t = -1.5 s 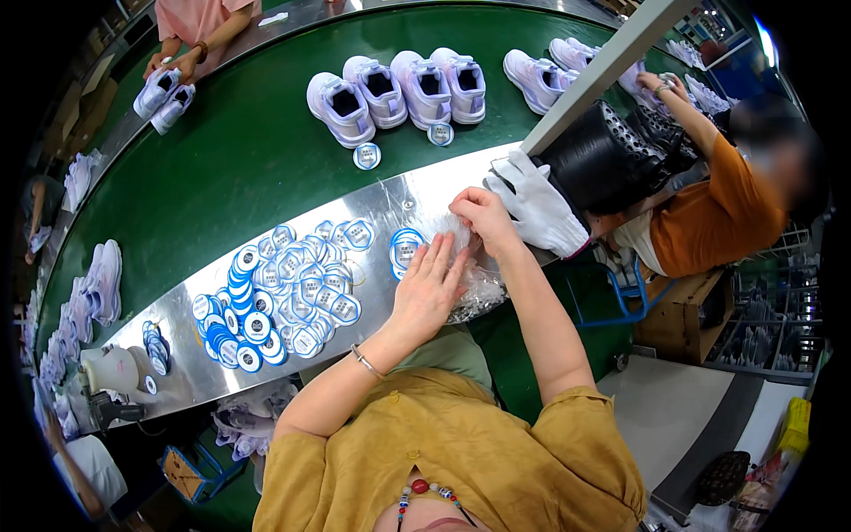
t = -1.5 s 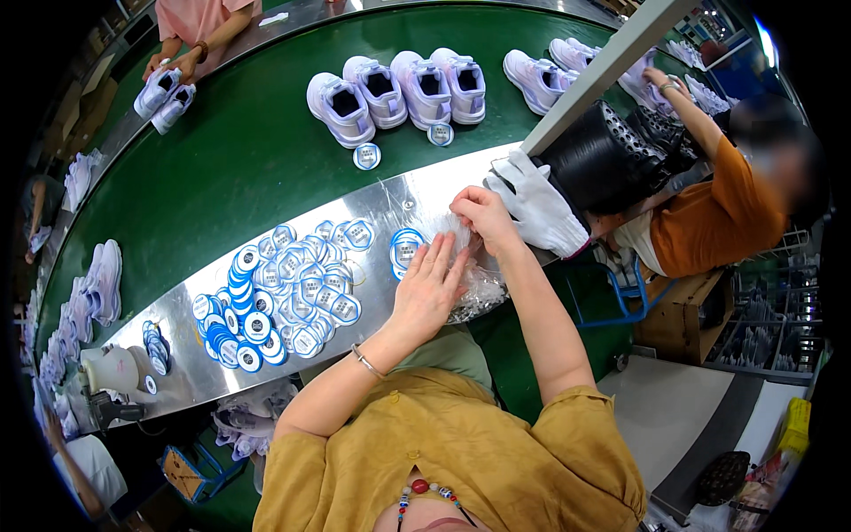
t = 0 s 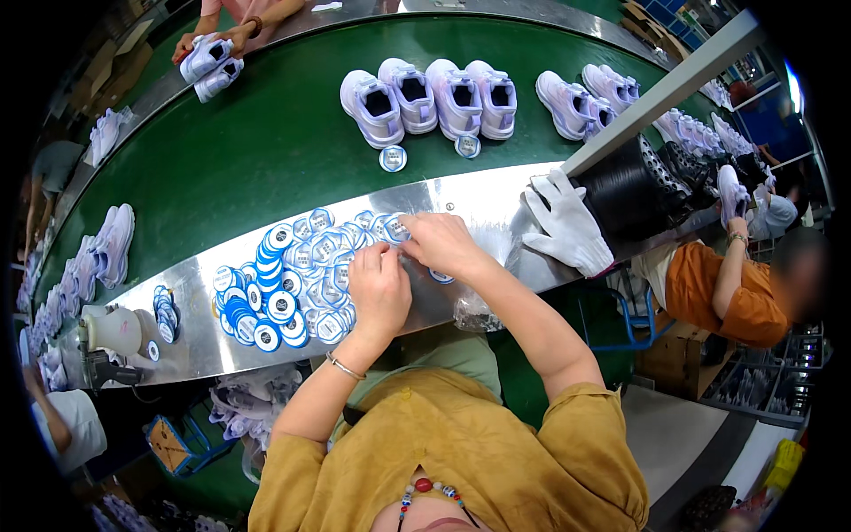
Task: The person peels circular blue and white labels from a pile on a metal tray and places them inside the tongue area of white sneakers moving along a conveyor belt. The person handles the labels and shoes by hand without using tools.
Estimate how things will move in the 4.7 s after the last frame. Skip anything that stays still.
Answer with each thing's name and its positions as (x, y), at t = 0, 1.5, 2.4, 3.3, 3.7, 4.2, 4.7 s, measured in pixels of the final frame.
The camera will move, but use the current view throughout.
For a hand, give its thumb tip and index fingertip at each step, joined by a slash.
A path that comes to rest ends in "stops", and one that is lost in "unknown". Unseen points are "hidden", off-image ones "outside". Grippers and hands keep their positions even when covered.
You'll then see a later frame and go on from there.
round blue and white text tag: hidden (364, 246) (366, 260) (330, 309) (315, 309) hidden hidden
clear plastic loop fastener: (403, 226) (390, 248) (370, 250) (329, 301) (313, 299) (287, 298) (289, 293)
left hand: (396, 262)/(397, 251) (369, 237)/(361, 238) (366, 260)/(367, 258) (294, 302)/(278, 299) (288, 300)/(271, 295) (274, 299)/(272, 300) (279, 298)/(278, 295)
right hand: (406, 245)/(408, 225) (404, 264)/(400, 250) (378, 255)/(384, 253) (331, 304)/(338, 302) (319, 303)/(325, 302) (290, 298)/(302, 302) (291, 295)/(301, 299)

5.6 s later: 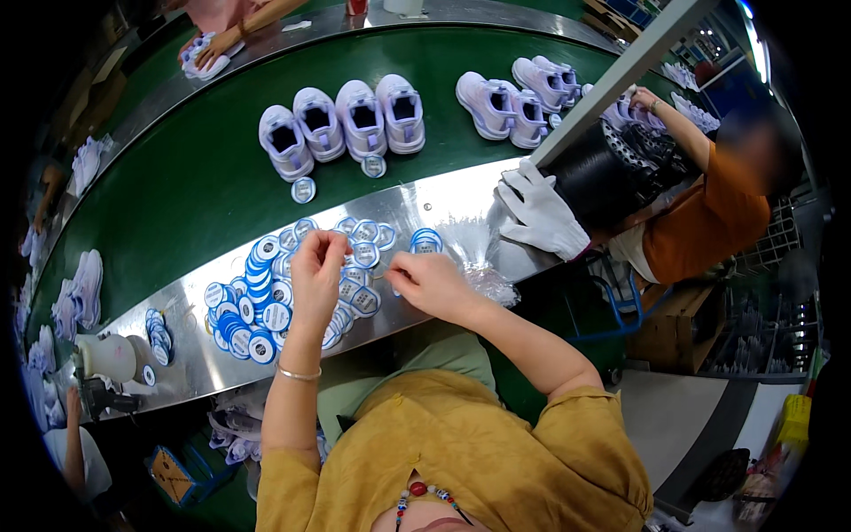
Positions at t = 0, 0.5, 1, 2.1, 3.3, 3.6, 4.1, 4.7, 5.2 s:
round blue and white text tag: hidden hidden hidden hidden (369, 255) (368, 254) (371, 272) (367, 278) (362, 273)
clear plastic loop fastener: hidden hidden (454, 210) (441, 174) (377, 238) (373, 241) (368, 260) (356, 273) (350, 266)
left hand: (343, 237)/(345, 245) (387, 179)/(381, 178) (478, 280)/(480, 252) (411, 257)/(409, 249) (366, 253)/(364, 252) (364, 254)/(361, 252) (364, 265)/(364, 267) (292, 282)/(278, 279) (297, 285)/(292, 279)
right hand: (387, 273)/(398, 274) (462, 216)/(461, 218) (456, 207)/(460, 210) (455, 171)/(451, 175) (382, 242)/(388, 239) (378, 243)/(384, 242) (378, 265)/(377, 260) (360, 276)/(366, 274) (353, 266)/(359, 266)

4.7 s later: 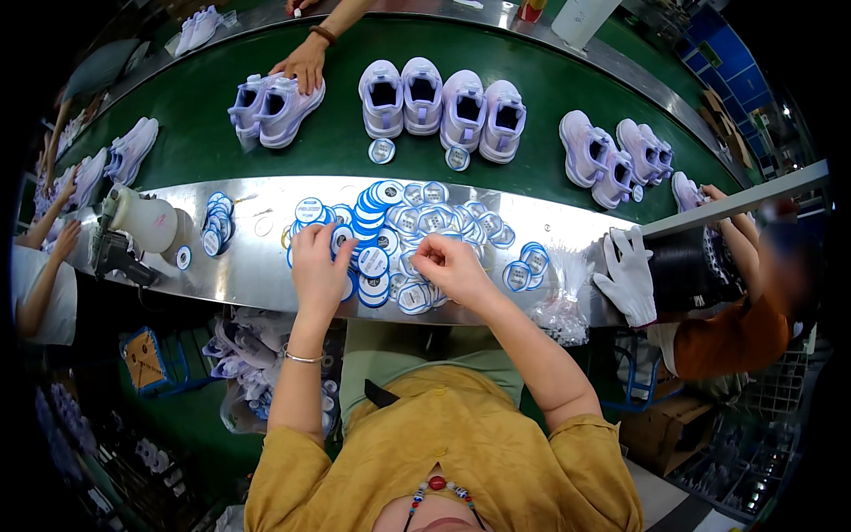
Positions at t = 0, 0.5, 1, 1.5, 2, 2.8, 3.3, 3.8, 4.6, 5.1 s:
round blue tag with black logo: (342, 239) (349, 240) (429, 229) (507, 214) (525, 220) (533, 218) (555, 216) (546, 203) (533, 186) (540, 184)
clear plastic loop fastener: (412, 257) (409, 247) (447, 237) (521, 221) (543, 221) (556, 210) (569, 196) (568, 176) (556, 168) (573, 163)
white and lilac sneaker: (582, 148) (582, 148) (582, 148) (582, 148) (582, 148) (582, 148) (582, 148) (582, 148) (563, 144) (562, 141)
left hand: (347, 237)/(335, 229) (351, 243)/(348, 234) (428, 236)/(424, 214) (509, 218)/(517, 198) (532, 219)/(528, 208) (553, 214)/(550, 211) (564, 182)/(561, 182) (560, 170)/(557, 171) (543, 154)/(540, 156) (569, 163)/(569, 162)
right hand: (415, 262)/(421, 262) (412, 249)/(418, 251) (449, 242)/(452, 242) (526, 228)/(526, 225) (555, 228)/(555, 228) (559, 223)/(557, 221) (579, 204)/(577, 204) (578, 183)/(575, 184) (569, 184)/(566, 181) (582, 171)/(579, 165)

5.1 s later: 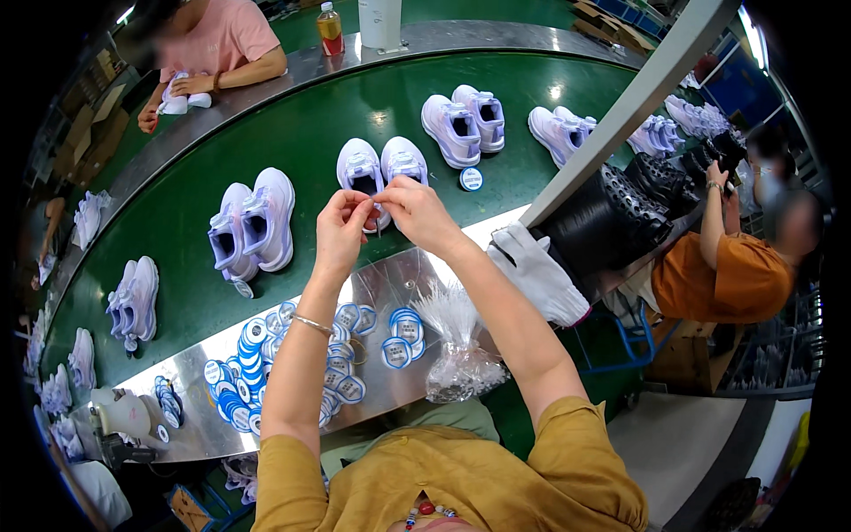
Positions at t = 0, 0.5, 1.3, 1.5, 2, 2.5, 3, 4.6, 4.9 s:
round blue tag with black logo: (378, 226) (374, 228) (366, 234) (364, 236) (293, 266) stops
clear plastic loop fastener: (372, 199) (362, 203) (353, 207) (352, 210) hidden hidden hidden hidden hidden
clear plastic loop fastener: hidden hidden hidden hidden hidden (451, 280) (472, 227) (375, 352) (376, 354)
white and lilac sneaker: (360, 177) (356, 180) (350, 182) (347, 183) (288, 208) stops
left hand: (368, 203)/(370, 200) (358, 214)/(357, 202) (356, 220)/(351, 204) (352, 221)/(347, 204) (350, 239)/(348, 230) (454, 345)/(455, 322) (479, 360)/(475, 327) (357, 381)/(345, 366) (367, 384)/(358, 371)
right hand: (384, 204)/(380, 198) (370, 205)/(368, 200) (360, 222)/(355, 202) (358, 221)/(352, 203) (434, 252)/(434, 247) (454, 279)/(457, 277) (489, 215)/(486, 217) (371, 335)/(376, 337) (371, 339)/(376, 341)

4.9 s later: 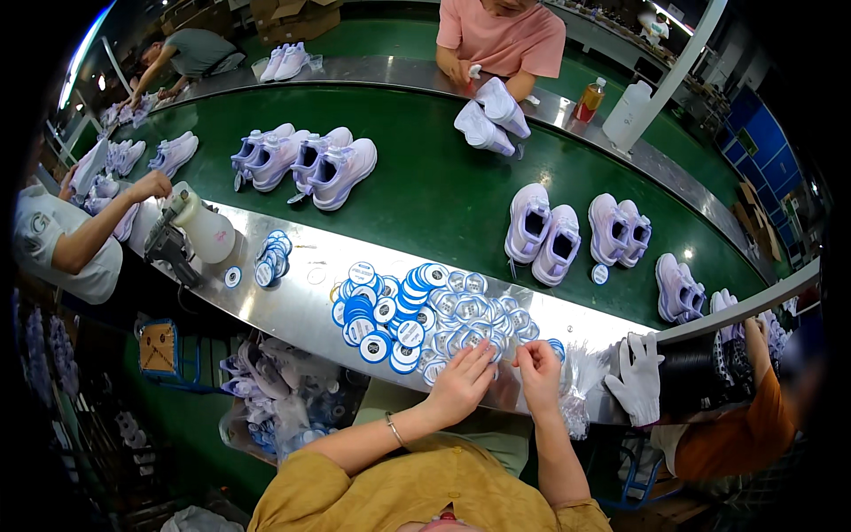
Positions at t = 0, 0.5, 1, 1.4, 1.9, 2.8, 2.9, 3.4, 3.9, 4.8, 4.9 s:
clear plastic loop fastener: (513, 362) hidden hidden hidden hidden hidden hidden (512, 375) stops
left hand: (487, 379)/(493, 365) (479, 379)/(485, 371) (481, 381)/(488, 368) (471, 371)/(481, 354) (467, 370)/(478, 346) (479, 373)/(488, 356) (488, 373)/(495, 360) (498, 377)/(502, 367) (468, 371)/(470, 355) (477, 354)/(477, 343) (477, 351)/(476, 341)
right hand: (519, 348)/(520, 352) (514, 357)/(514, 360) (501, 383)/(506, 384) (484, 384)/(493, 385) (484, 382)/(491, 384) (490, 385)/(496, 384) (499, 382)/(504, 383) (516, 377)/(517, 380) stops

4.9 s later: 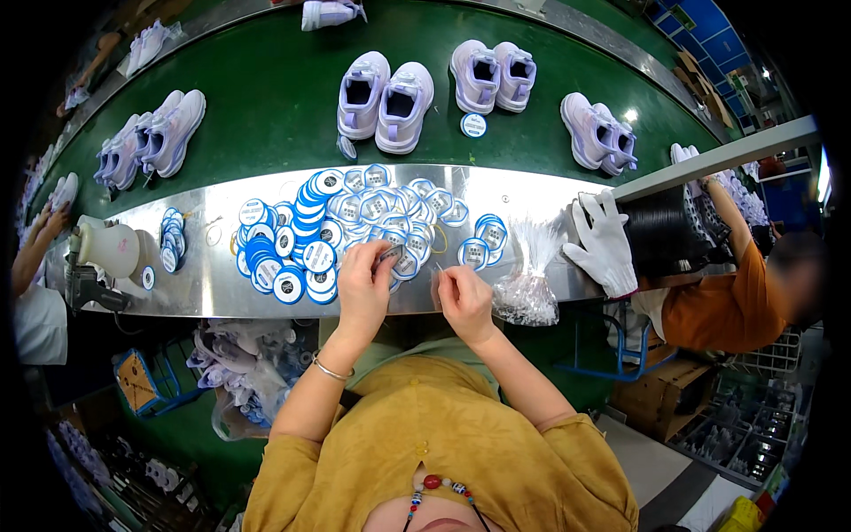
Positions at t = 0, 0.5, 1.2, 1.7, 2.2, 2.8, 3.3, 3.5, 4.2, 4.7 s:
round blue and white text tag: (390, 255) (386, 259) (386, 270) (388, 272) (381, 278) (361, 289) (364, 284) hidden hidden hidden
round blue tag with black logo: hidden hidden hidden hidden hidden hidden (318, 275) (349, 264) (361, 272) (368, 280)
clear plastic loop fastener: (437, 275) (401, 246) (392, 258) (396, 264) (380, 290) (364, 284) (364, 272) (373, 267) (381, 275) (377, 276)
left hand: (391, 260)/(386, 248) (387, 257)/(386, 256) (387, 270)/(383, 268) (382, 270)/(380, 269) (374, 283)/(377, 281) (319, 261)/(300, 267) (322, 266)/(317, 262) (344, 276)/(338, 265) (357, 270)/(345, 257) (368, 282)/(353, 259)
right hand: (444, 275)/(449, 278) (406, 250)/(405, 245) (401, 260)/(401, 253) (406, 267)/(401, 249) (388, 287)/(382, 274) (368, 289)/(370, 290) (367, 275)/(370, 277) (378, 267)/(380, 268) (389, 276)/(396, 280) (383, 274)/(390, 276)

